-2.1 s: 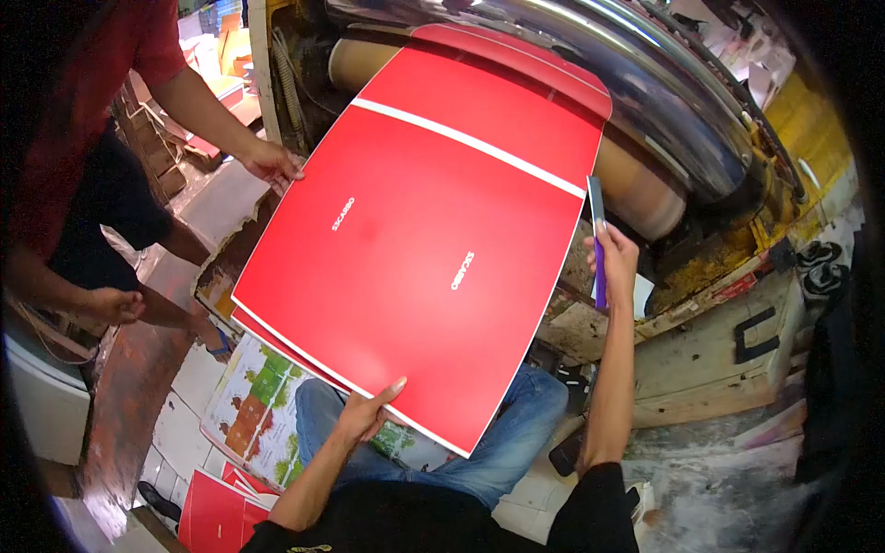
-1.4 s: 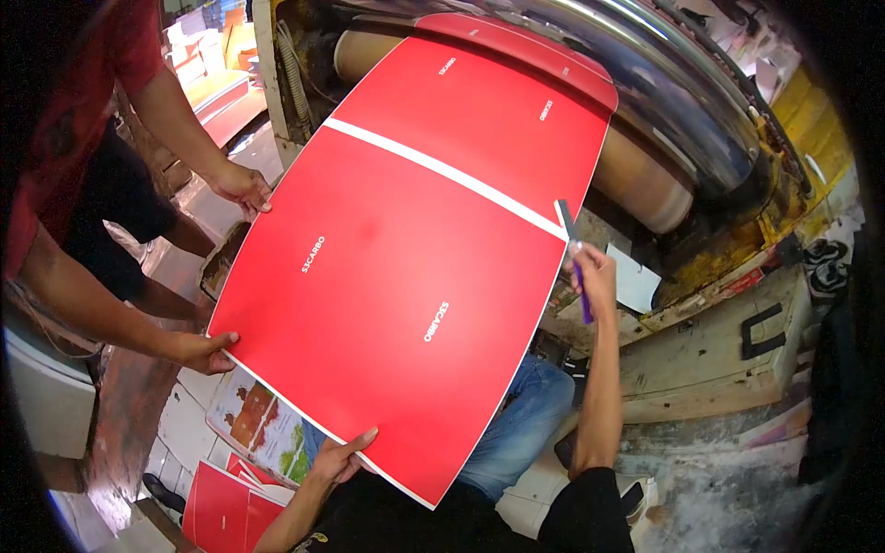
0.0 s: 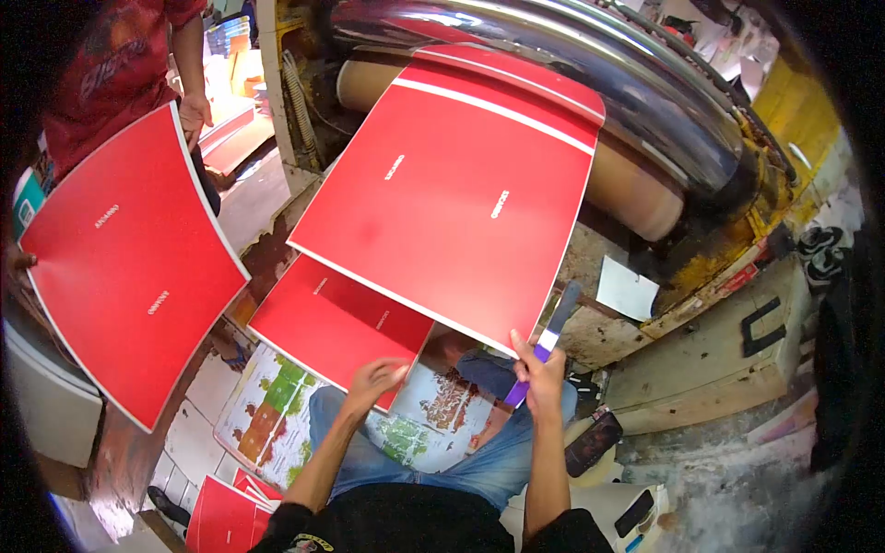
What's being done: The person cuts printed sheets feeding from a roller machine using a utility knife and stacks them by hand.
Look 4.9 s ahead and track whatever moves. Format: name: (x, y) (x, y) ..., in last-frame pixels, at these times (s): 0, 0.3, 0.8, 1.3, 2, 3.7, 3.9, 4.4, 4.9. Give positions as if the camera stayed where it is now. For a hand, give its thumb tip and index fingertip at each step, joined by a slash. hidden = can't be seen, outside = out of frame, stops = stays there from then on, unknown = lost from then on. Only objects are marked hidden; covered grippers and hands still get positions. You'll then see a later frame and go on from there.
purple-handled knife: (545, 343) (543, 357) (586, 313) (598, 211) (611, 147) (575, 318) (592, 270) (615, 200) (620, 133)
red printed sheet: (445, 196) (457, 201) (451, 226) (446, 229) (452, 234) (374, 234) (374, 234) hidden hidden
red printed sheet: (505, 94) (505, 94) (505, 94) (505, 94) (539, 75) (479, 175) (463, 202) (452, 235) (461, 262)
red printed sheet: hidden hidden hidden hidden hidden (554, 46) (554, 46) (554, 46) (575, 35)
left hand: (403, 369)/(406, 362) (436, 306)/(441, 297) (424, 333)/(424, 325) (420, 355)/(414, 340) (410, 376)/(401, 371) (455, 274)/(465, 273) (460, 292)/(455, 288) (439, 332)/(430, 321) (423, 370)/(410, 361)
right hand: (517, 336)/(527, 349) (510, 353)/(518, 365) (595, 297)/(589, 295) (597, 193)/(591, 198) (610, 150)/(597, 137) (581, 319)/(565, 291) (600, 284)/(585, 278) (614, 182)/(606, 186) (622, 139)/(606, 127)

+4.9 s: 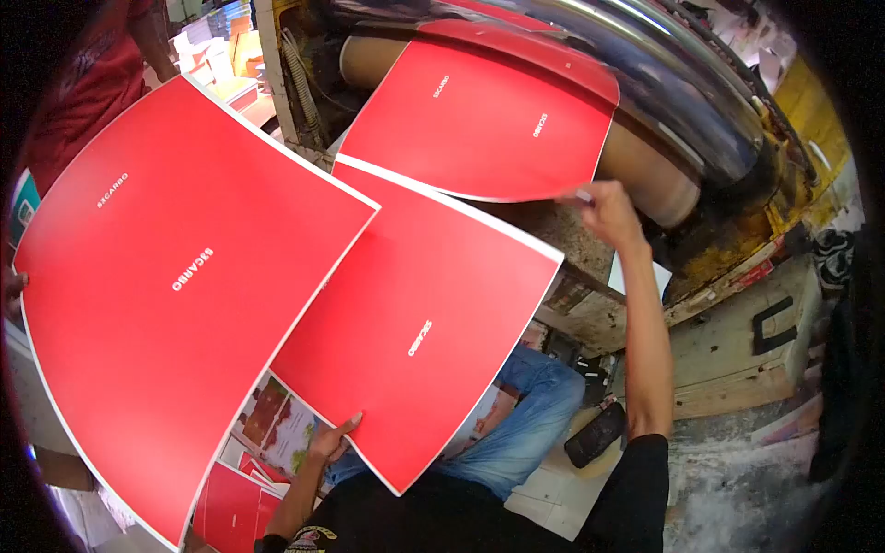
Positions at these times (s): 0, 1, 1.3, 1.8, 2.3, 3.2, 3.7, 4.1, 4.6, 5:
purple-handled knife: (581, 196) (538, 327) (509, 381) (468, 400) (581, 245) (552, 279) (519, 311) (507, 348) (478, 392) (457, 423)
red printed sheet: (484, 122) (334, 284) (328, 289) (339, 299) (357, 306) (344, 366) (304, 369) (307, 361) (253, 405) (253, 405)
red printed sheet: hidden hidden (454, 117) (454, 117) (454, 117) (425, 194) (352, 260) (306, 336) (306, 375) (310, 367)
left hand: (357, 419)/(353, 404) (281, 389)/(289, 385) (387, 354)/(395, 342) (401, 352)/(402, 336) (375, 397)/(376, 381) (331, 444)/(328, 427) (321, 413)/(318, 400) (410, 406)/(355, 378) (388, 389)/(338, 359) (385, 382)/(343, 355)
right hand: (583, 203)/(563, 189) (538, 336)/(528, 301) (514, 380)/(500, 346) (484, 410)/(474, 394) (580, 229)/(578, 224) (534, 271)/(537, 283) (492, 308)/(504, 323) (478, 348)/(487, 360) (447, 396)/(459, 414) (428, 436)/(443, 452)

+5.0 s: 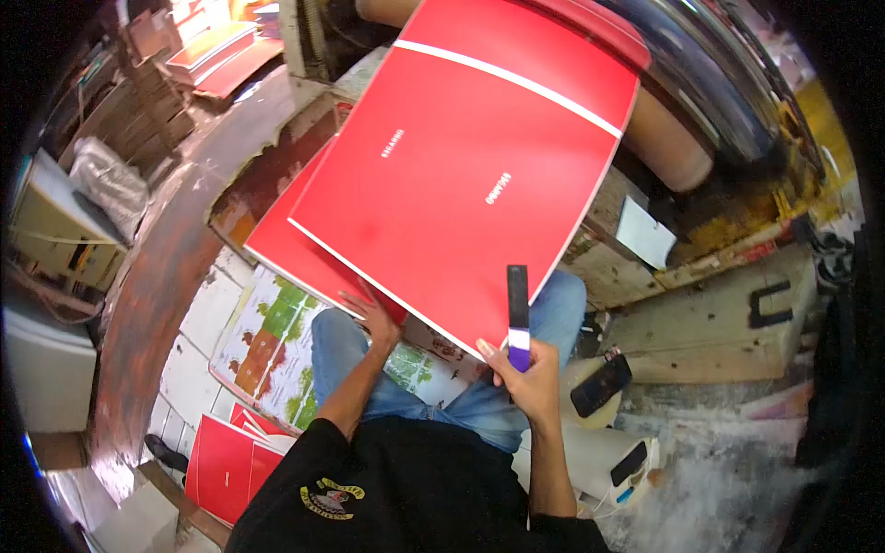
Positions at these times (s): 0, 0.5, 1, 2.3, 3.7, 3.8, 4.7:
purple-handled knife: (519, 332) (488, 371) (541, 366) (553, 220) (597, 210) (594, 197) (556, 197)
red printed sheet: (442, 177) (280, 195) (393, 248) (326, 280) hidden hidden hidden
red printed sheet: (526, 48) (526, 48) (526, 48) (466, 119) (419, 228) (417, 234) (363, 231)
red printed sheet: hidden hidden hidden (548, 39) (548, 39) (548, 39) (541, 108)
left hand: (401, 316)/(359, 283) (280, 264)/(299, 255) (344, 358)/(332, 338) (299, 344)/(291, 333) (354, 337)/(348, 317) (350, 342)/(343, 321) (320, 289)/(308, 290)
right hand: (487, 348)/(501, 368) (452, 386)/(471, 406) (547, 373)/(538, 376) (548, 220)/(541, 207) (598, 193)/(593, 187) (597, 204)/(594, 197) (566, 208)/(559, 193)

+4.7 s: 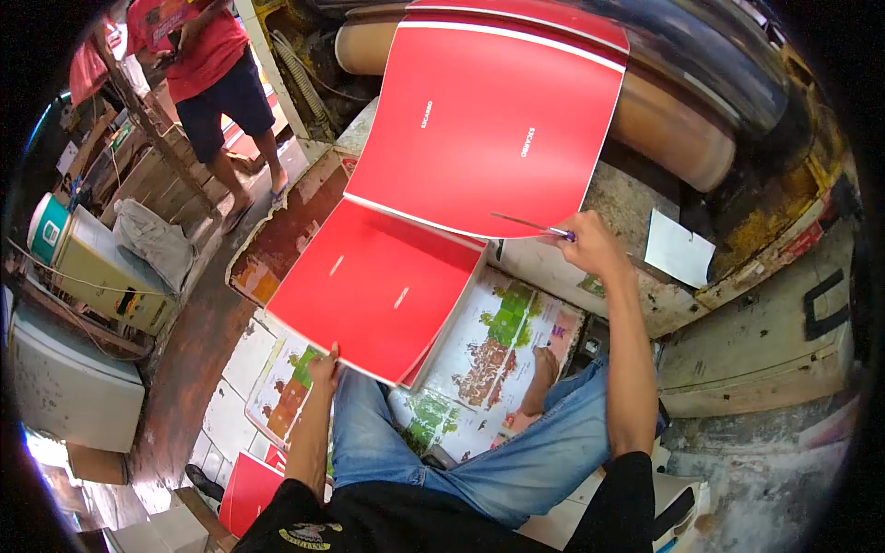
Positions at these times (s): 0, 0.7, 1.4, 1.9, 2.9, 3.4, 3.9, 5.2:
purple-handled knife: (542, 228) (519, 278) (614, 179) (608, 186) (569, 244) (543, 306) (645, 173) (593, 211)
red printed sheet: (373, 286) (352, 306) hidden hidden hidden hidden hidden hidden
red printed sheet: (477, 131) (463, 169) (422, 228) (404, 273) (370, 285) (320, 312) (320, 312) hidden
red printed sheet: hidden (512, 47) (512, 47) (493, 75) (450, 119) (424, 116) (433, 184) (352, 298)
red printed sheet: hidden hidden hidden hidden hidden (508, 19) (508, 19) (463, 86)
left hand: (337, 343)/(330, 344) (457, 358)/(428, 315) (409, 354)/(409, 338) (390, 393)/(390, 374) (407, 356)/(353, 334) (422, 306)/(472, 276) (446, 322)/(446, 308) (361, 374)/(351, 360)
right hand: (555, 238)/(546, 222) (526, 299)/(535, 289) (612, 164)/(608, 158) (584, 173)/(585, 185) (534, 266)/(553, 271) (533, 343)/(525, 325) (643, 155)/(634, 150) (567, 205)/(573, 225)

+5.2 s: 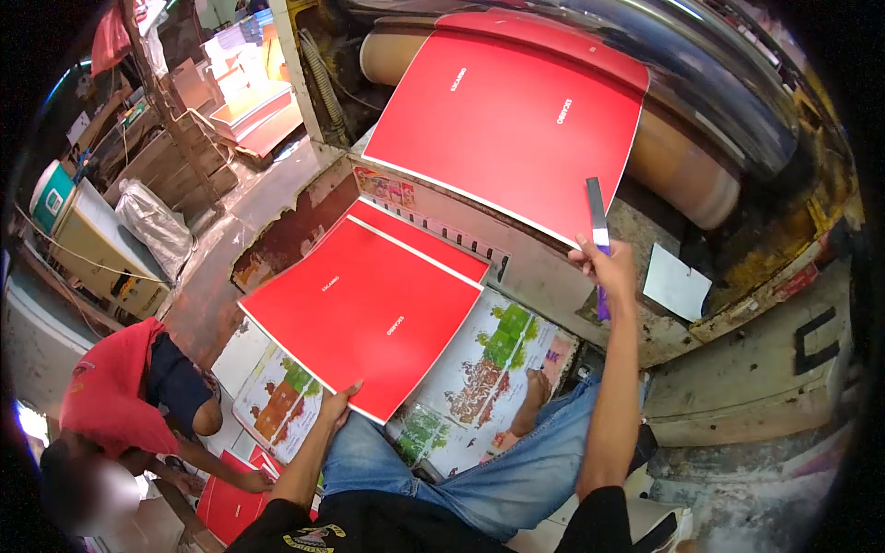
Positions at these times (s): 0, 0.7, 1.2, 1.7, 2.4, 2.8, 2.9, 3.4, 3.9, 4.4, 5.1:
purple-handled knife: (602, 245) (593, 275) (622, 268) (639, 222) (612, 212) (636, 222) (616, 225) (575, 250) (552, 283) (527, 342) (623, 205)
red printed sheet: (364, 307) (399, 300) (399, 300) (399, 300) hidden hidden hidden hidden hidden hidden hidden
red printed sheet: (505, 118) (513, 138) (486, 179) (461, 215) (433, 263) (416, 292) (407, 303) (345, 313) (370, 296) (370, 296) hidden
red printed sheet: hidden hidden (567, 76) (567, 76) (567, 76) (567, 76) (519, 124) (490, 140) (487, 175) (468, 197) (435, 238)
left hand: (358, 383)/(349, 369) (462, 352)/(427, 301) (489, 303)/(488, 287) (462, 341)/(462, 328) (415, 394)/(419, 380) (386, 425)/(393, 412) (372, 435)/(381, 420) (340, 400)/(337, 389) (409, 383)/(360, 347) (426, 323)/(460, 307) (420, 361)/(421, 348)
right hand: (579, 237)/(582, 256) (564, 302)/(565, 306) (619, 276)/(602, 267) (646, 216)/(638, 212) (615, 218)/(611, 221) (617, 222)/(617, 231) (594, 216)/(598, 238) (551, 255)/(576, 273) (536, 300)/(559, 317) (526, 375)/(533, 359) (622, 196)/(618, 194)

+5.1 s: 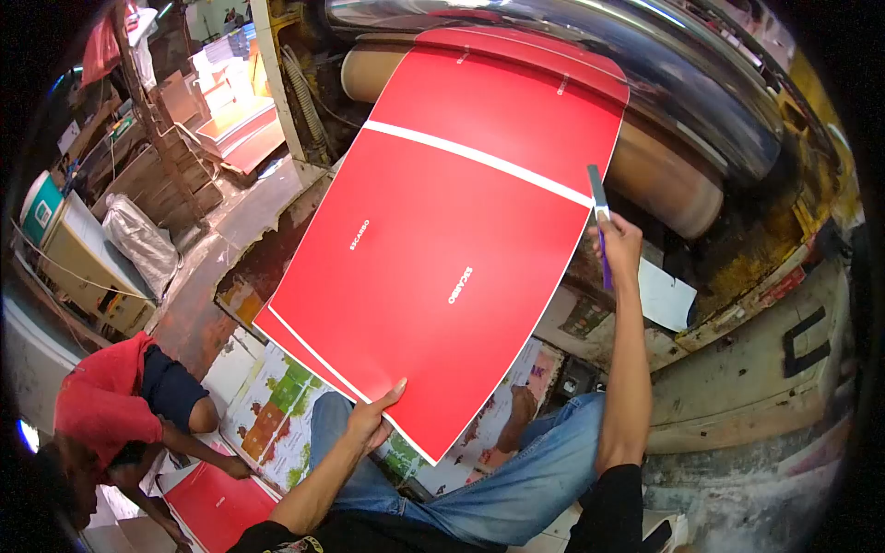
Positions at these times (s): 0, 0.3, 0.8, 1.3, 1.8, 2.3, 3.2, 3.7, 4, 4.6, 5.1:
purple-handled knife: (602, 223) (617, 229) (579, 243) (563, 272) (527, 316) (569, 302) (611, 205) (566, 231) (545, 251) (508, 294) (622, 351)
red printed sheet: (412, 263) (406, 289) (341, 334) (357, 311) (355, 321) (355, 321) hidden hidden hidden hidden hidden
red printed sheet: (498, 108) (493, 126) (480, 141) (461, 167) (471, 196) (438, 222) (410, 284) (355, 326) (349, 323) (381, 321) (381, 321)
red printed sheet: hidden hidden hidden hidden hidden (512, 91) (512, 91) (476, 134) (466, 149) (510, 198) (455, 202)
left hand: (400, 383)/(401, 370) (388, 404)/(389, 390) (324, 436)/(320, 417) (350, 368)/(335, 365) (415, 400)/(360, 357) (458, 342)/(451, 325) (405, 410)/(407, 397) (354, 444)/(352, 429) (350, 393)/(345, 385) (429, 351)/(403, 322) (443, 323)/(435, 302)
right hand: (601, 213)/(597, 212) (597, 214)/(595, 222) (555, 245)/(565, 259) (538, 283)/(553, 297) (519, 348)/(532, 348) (576, 323)/(567, 320) (610, 223)/(614, 202) (584, 238)/(569, 223) (566, 264)/(556, 252) (532, 313)/(521, 301) (650, 550)/(541, 369)

